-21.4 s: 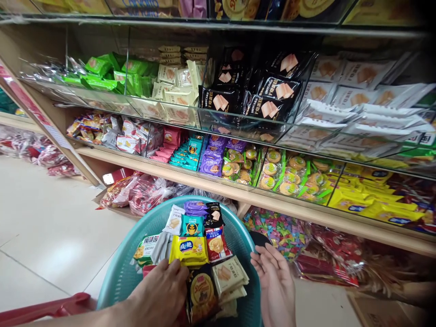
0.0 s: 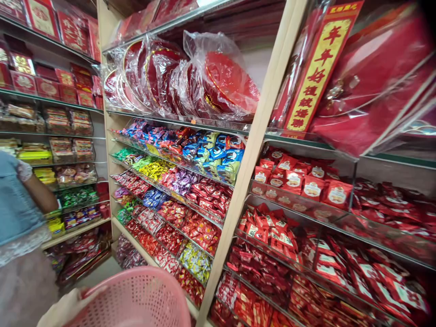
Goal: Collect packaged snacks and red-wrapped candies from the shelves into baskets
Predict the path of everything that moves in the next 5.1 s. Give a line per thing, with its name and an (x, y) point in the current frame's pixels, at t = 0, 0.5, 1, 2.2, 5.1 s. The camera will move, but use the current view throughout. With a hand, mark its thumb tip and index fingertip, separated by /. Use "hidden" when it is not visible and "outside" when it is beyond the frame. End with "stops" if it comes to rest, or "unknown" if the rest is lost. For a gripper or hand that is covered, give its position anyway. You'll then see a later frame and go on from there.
pink plastic basket: hidden (149, 281) (145, 267) (151, 260) (152, 246)

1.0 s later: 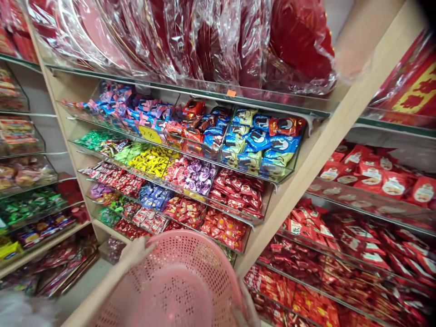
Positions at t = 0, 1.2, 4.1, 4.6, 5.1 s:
pink plastic basket: (174, 292) (177, 280) (173, 262) (171, 261) (170, 267)
left hand: (156, 242)/(148, 246) (158, 234)/(153, 232) (170, 211)/(171, 209) (168, 216)/(167, 213) unknown
right hand: (234, 298)/(239, 280) (232, 279)/(236, 264) (217, 287)/(224, 272) (226, 242)/(230, 234) (226, 224)/(232, 216)

